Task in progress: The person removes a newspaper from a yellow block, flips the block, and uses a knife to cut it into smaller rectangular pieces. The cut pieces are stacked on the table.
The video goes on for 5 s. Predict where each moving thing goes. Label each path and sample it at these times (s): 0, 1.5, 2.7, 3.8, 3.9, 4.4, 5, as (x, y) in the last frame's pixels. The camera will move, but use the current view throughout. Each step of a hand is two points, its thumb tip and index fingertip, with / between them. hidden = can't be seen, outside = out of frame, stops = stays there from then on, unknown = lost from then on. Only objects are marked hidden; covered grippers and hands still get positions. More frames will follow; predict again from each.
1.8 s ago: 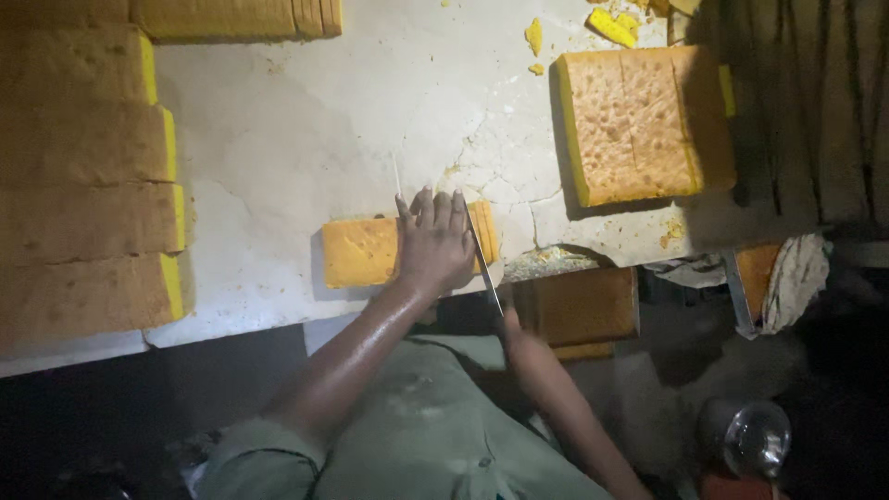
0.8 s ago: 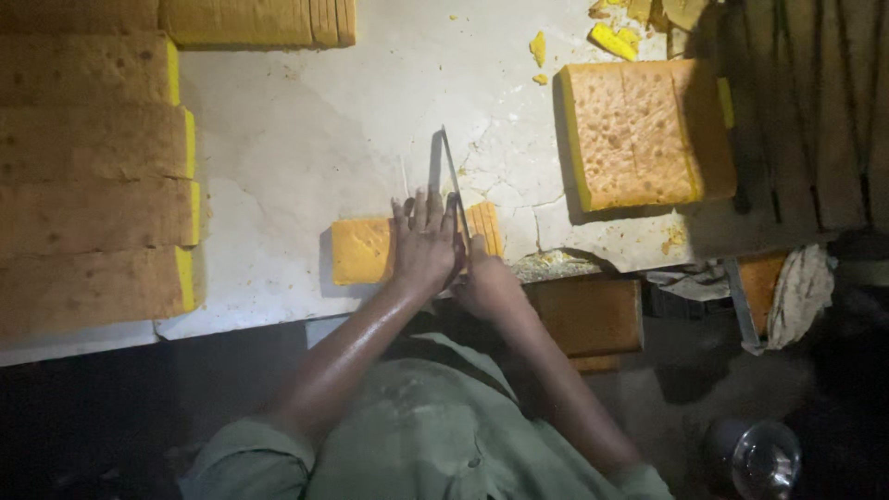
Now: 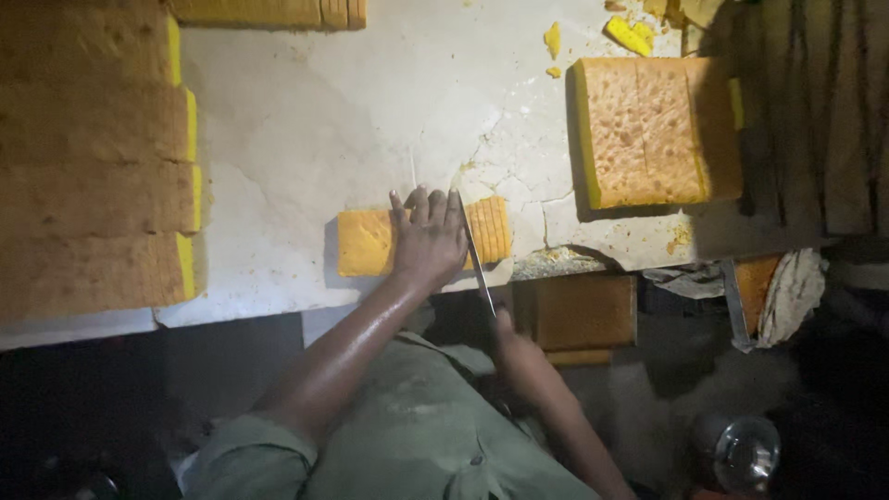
long knife: (478, 268) (455, 223) (449, 228) (446, 254) (443, 234) (438, 252) (439, 263)
rectangular yellow cake block: (422, 237) (430, 246) (433, 249) (440, 248) (441, 253) (443, 243) (447, 242)
left hand: (461, 234)/(448, 193) (453, 231)/(437, 192) (444, 236)/(427, 197) (437, 246)/(421, 205) (435, 243)/(420, 203) (432, 243)/(417, 202) (428, 244)/(413, 203)
right hand: (485, 323)/(491, 313) (453, 311)/(471, 272) (445, 317)/(466, 276) (453, 334)/(464, 312) (443, 314)/(458, 287) (438, 349)/(461, 300) (456, 321)/(452, 342)

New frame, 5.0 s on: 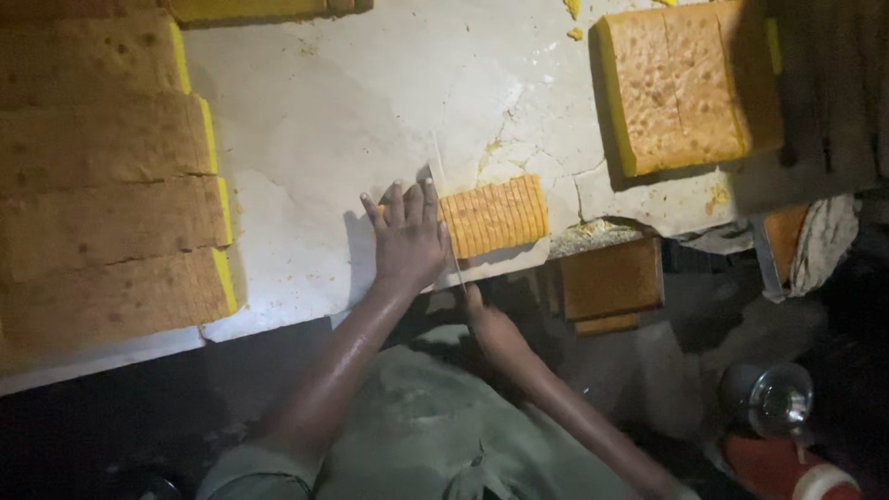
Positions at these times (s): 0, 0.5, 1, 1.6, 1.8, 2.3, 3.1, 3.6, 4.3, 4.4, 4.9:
long knife: (453, 243) (459, 269) (432, 181) (436, 202) (440, 232) (423, 184) (449, 269) (419, 196) (428, 248) (437, 277) (421, 238)
left hand: (442, 225)/(424, 183) (440, 227)/(425, 186) (435, 225)/(422, 183) (432, 233)/(418, 191) (434, 230)/(417, 189) (432, 230)/(413, 188) (425, 234)/(411, 191) (416, 230)/(402, 185) (416, 232)/(400, 186) (417, 233)/(398, 187) (409, 230)/(393, 185)
right hand: (474, 302)/(469, 323) (456, 361)/(479, 302) (422, 278)/(437, 245) (437, 297)/(457, 248) (439, 334)/(459, 287) (426, 288)/(452, 237) (461, 357)/(470, 315) (430, 297)/(447, 253) (434, 338)/(446, 292) (440, 359)/(448, 318) (424, 349)/(447, 285)

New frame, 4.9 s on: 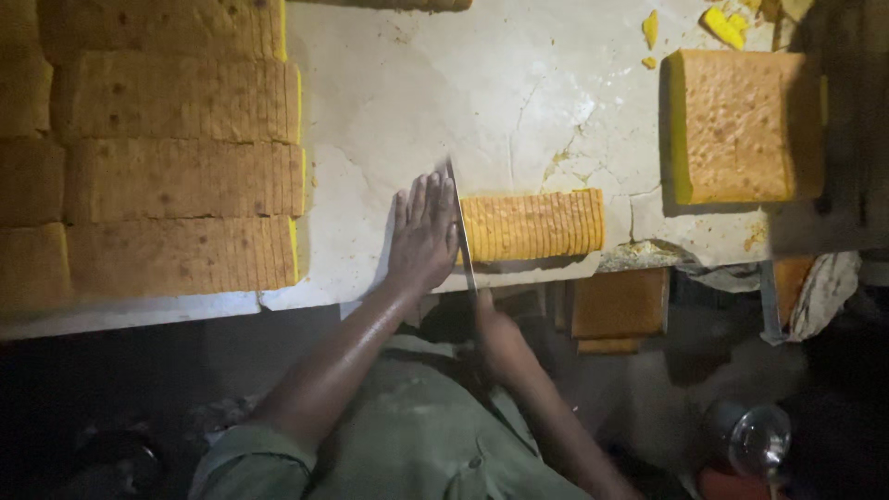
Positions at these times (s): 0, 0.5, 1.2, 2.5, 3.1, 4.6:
long knife: (463, 236) (453, 184) (482, 186) (506, 16) (583, 158) (624, 170)
rectangular yellow cake block: (517, 226) (519, 230) (521, 231) (388, 37) (385, 17) (385, 17)
rectangular yellow cake block: (707, 126) (707, 126) (707, 126) (707, 126) (707, 126) (522, 221)
left hand: (453, 227)/(444, 181) (452, 226)/(442, 182) (422, 224)/(417, 194) (352, 98)/(326, 41) (461, 274)/(424, 233) (477, 193)/(456, 162)
right hand: (456, 344)/(483, 284) (444, 291)/(468, 245) (482, 295)/(497, 262) (490, 98)/(494, 74) (578, 233)/(579, 222) (618, 241)/(615, 230)

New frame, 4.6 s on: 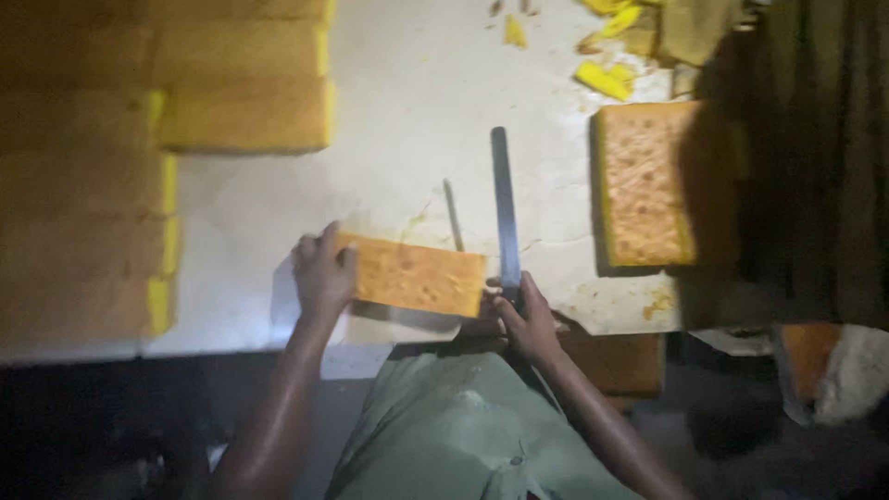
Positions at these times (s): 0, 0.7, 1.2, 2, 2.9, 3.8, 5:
long knife: (506, 225) (454, 298) (442, 282) (476, 326) (435, 256) (429, 279) (416, 265)
rectangular yellow cake block: (406, 275) (357, 288) (344, 291) (346, 278) (340, 284) (350, 280) (355, 278)
thin yellow cake trimming: hidden hidden (431, 292) (466, 86) hidden hidden hidden
left hand: (355, 249)/(335, 220) (426, 322)/(425, 240) (424, 288)/(418, 242) (412, 230)/(410, 191) (418, 276)/(411, 229) (414, 276)/(405, 229) (407, 276)/(395, 228)
right hand: (497, 299)/(500, 286) (446, 379)/(469, 344) (441, 367)/(453, 337) (458, 397)/(474, 380) (436, 346)/(455, 309) (425, 368)/(446, 324) (406, 354)/(431, 312)

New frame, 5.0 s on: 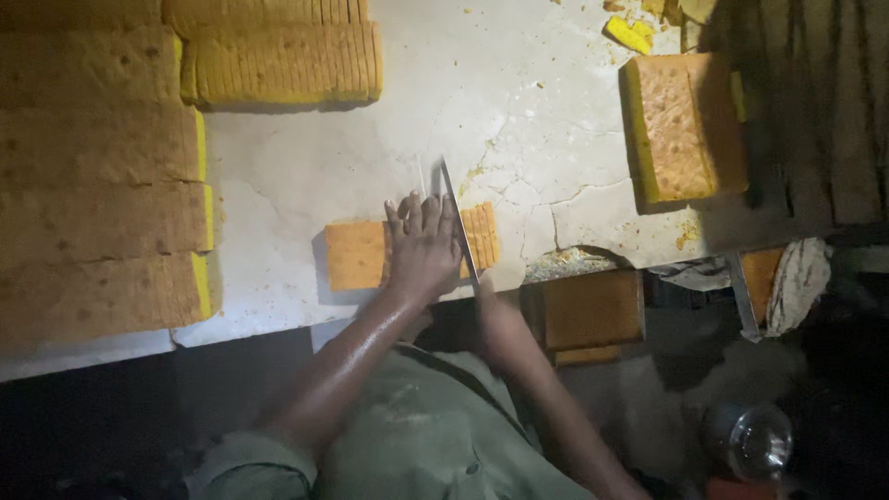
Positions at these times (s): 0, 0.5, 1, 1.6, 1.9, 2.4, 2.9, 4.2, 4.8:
long knife: (463, 233) (451, 206) (454, 222) (448, 223) (462, 278) (451, 249) (432, 202) (436, 235) (435, 235)
rectangular yellow cake block: (411, 249) (413, 255) (416, 250) (414, 251) (415, 246) (421, 247) (421, 250) (429, 249) (434, 248)
left hand: (456, 244)/(441, 198) (453, 247)/(440, 201) (451, 240)/(433, 197) (444, 239)/(429, 198) (442, 246)/(427, 201) (438, 245)/(426, 201) (436, 249)/(420, 201) (427, 249)/(413, 204) (424, 248)/(411, 205)
right hand: (463, 321)/(482, 277) (448, 299)/(469, 266) (462, 308)/(475, 271) (451, 313)/(468, 269) (467, 377)/(482, 312) (453, 337)/(470, 293) (431, 303)/(456, 255) (443, 329)/(455, 289) (448, 317)/(458, 280)

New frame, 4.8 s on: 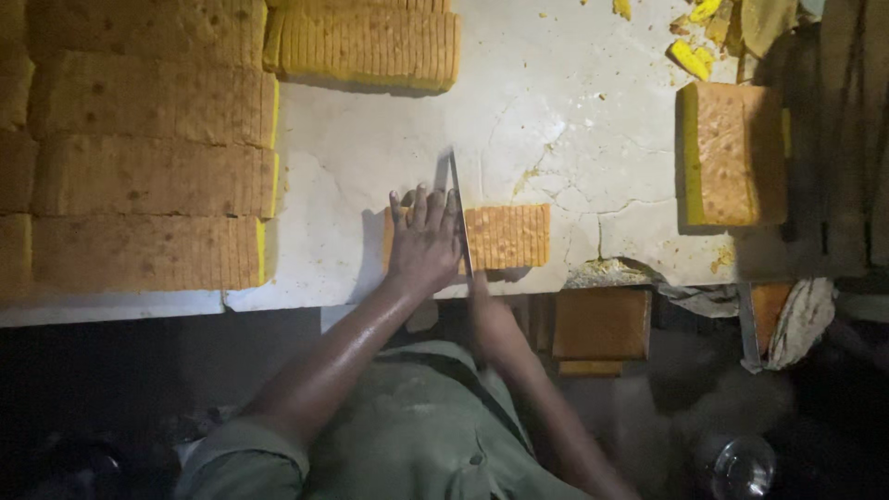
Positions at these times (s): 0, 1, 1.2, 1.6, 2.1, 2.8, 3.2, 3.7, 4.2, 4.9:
long knife: (463, 226) (452, 229) (446, 203) (448, 244) (456, 280) (442, 258) (444, 263) (429, 207) (430, 208) (422, 198)
left hand: (453, 238)/(445, 194) (447, 239)/(435, 194) (447, 244)/(435, 196) (442, 239)/(430, 198) (439, 240)/(429, 196) (433, 240)/(423, 193) (431, 241)/(422, 192) (429, 238)/(417, 193) (417, 240)/(414, 194) (419, 240)/(412, 194)
right hand: (468, 309)/(480, 274) (447, 321)/(469, 281) (426, 299)/(457, 251) (455, 333)/(467, 290) (451, 369)/(469, 322) (436, 355)/(461, 301) (431, 342)/(452, 296) (428, 304)/(445, 267) (427, 296)/(448, 255) (415, 296)/(436, 258)

